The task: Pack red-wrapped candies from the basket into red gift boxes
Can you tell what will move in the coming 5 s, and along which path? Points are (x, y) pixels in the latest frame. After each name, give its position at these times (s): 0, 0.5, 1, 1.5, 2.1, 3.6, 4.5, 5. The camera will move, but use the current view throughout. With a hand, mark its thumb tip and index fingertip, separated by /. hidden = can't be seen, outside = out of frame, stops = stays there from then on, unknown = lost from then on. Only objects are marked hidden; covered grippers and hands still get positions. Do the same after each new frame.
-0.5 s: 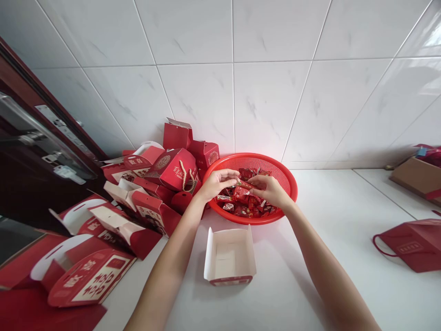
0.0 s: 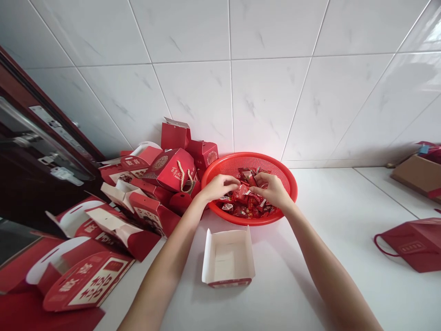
handful of red-wrapped candies: (253, 188) (254, 185) (248, 180) (249, 184) (254, 184) (257, 182) stops
left hand: (242, 189)/(243, 186) (241, 206)/(248, 202) (246, 179)/(246, 171) (247, 185)/(245, 175) (252, 188)/(251, 188) (233, 210)/(240, 209) (226, 213)/(231, 216) (237, 199)/(243, 203)
right hand: (249, 188)/(252, 187) (251, 184)/(255, 184) (250, 186)/(254, 184) (248, 187)/(249, 184) (253, 179)/(251, 176) (259, 179)/(267, 184) (262, 180)/(267, 183) (258, 178)/(262, 182)

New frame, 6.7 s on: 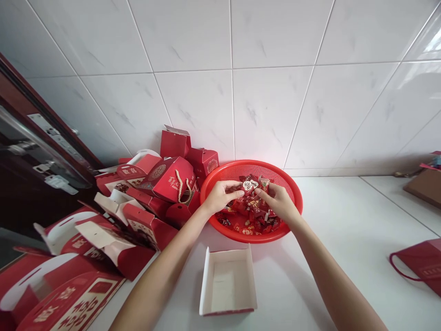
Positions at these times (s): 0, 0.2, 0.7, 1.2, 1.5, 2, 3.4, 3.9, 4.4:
left hand: (249, 194)/(248, 187) (248, 194)/(248, 184) (245, 194)/(245, 181) (248, 199)/(249, 188) (236, 182)/(238, 178) (233, 205)/(238, 205) (244, 181)/(238, 186) (243, 184)/(241, 186) (244, 187)/(243, 184)

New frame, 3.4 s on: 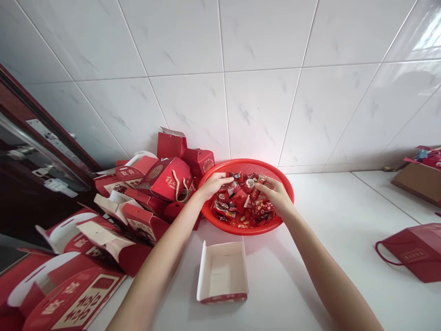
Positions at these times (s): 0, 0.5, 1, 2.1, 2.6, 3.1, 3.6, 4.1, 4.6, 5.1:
handful of red-wrapped candies: (251, 185) (247, 190) (246, 192) stops
left hand: (238, 179)/(233, 184) (237, 181)/(235, 184) (237, 184)/(237, 182) (240, 192)/(240, 184) (241, 190)/(243, 187) (241, 191)/(241, 192) (242, 191)/(244, 189) (242, 193)/(241, 184) (240, 191)/(239, 184) (242, 196)/(243, 186)
right hand: (252, 182)/(251, 181) (248, 189)/(245, 184) (246, 190)/(243, 184) (247, 189)/(245, 184) (246, 190)/(244, 185) (247, 190)/(244, 184) (246, 191)/(244, 186) (247, 189)/(248, 184) (246, 189)/(255, 187) (247, 191)/(250, 187)

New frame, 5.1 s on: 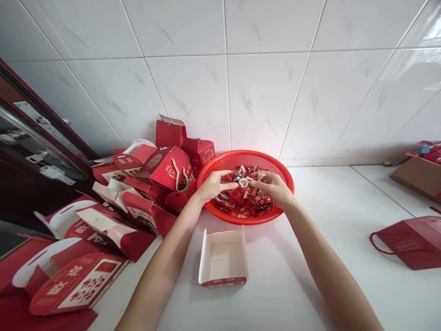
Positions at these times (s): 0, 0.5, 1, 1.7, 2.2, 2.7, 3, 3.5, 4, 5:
small open red gift box with white interior: (223, 258) (223, 258) (223, 258) (223, 258) (223, 258) (223, 258) (223, 258) (227, 260) (229, 268) (236, 267)
handful of red-wrapped candies: (245, 183) (247, 185) (247, 183) (248, 187) (251, 186) (253, 183) (247, 223) (237, 245) (231, 268) (234, 267)
left hand: (243, 186)/(243, 177) (244, 187)/(245, 180) (242, 187)/(243, 175) (243, 195)/(244, 182) (242, 191)/(245, 177) (237, 181)/(238, 169) (218, 200)/(218, 198) (206, 243)/(223, 239) (209, 296)/(238, 230) (213, 297)/(234, 245)
right hand: (248, 181)/(251, 178) (250, 181)/(258, 183) (250, 180)/(258, 182) (248, 184)/(248, 181) (250, 180)/(256, 181) (252, 177)/(259, 178) (246, 216)/(250, 215) (238, 240)/(249, 238) (238, 265)/(241, 271) (242, 259)/(242, 269)

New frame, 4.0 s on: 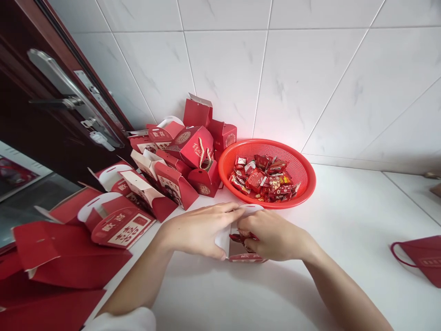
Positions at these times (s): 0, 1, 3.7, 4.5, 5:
small open red gift box with white interior: (243, 241) (248, 242) (256, 247) stops
handful of red-wrapped candies: (245, 241) (246, 243) (249, 253) stops
left hand: (225, 258)/(255, 210) (229, 260)/(249, 223) (231, 265)/(248, 233) (234, 267)/(250, 232) (233, 266)/(253, 226)

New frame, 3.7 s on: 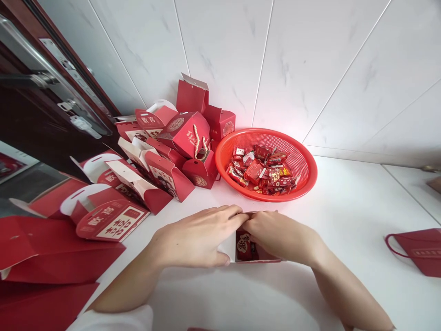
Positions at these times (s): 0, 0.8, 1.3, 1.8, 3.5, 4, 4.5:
handful of red-wrapped candies: (246, 246) (247, 245) (247, 245) (245, 244) (253, 240) stops
left hand: (228, 260)/(245, 226) (230, 261)/(248, 225) (230, 261)/(251, 220) (231, 261)/(250, 224) (237, 263)/(256, 213) (248, 159)/(253, 160) (237, 149)/(246, 153)

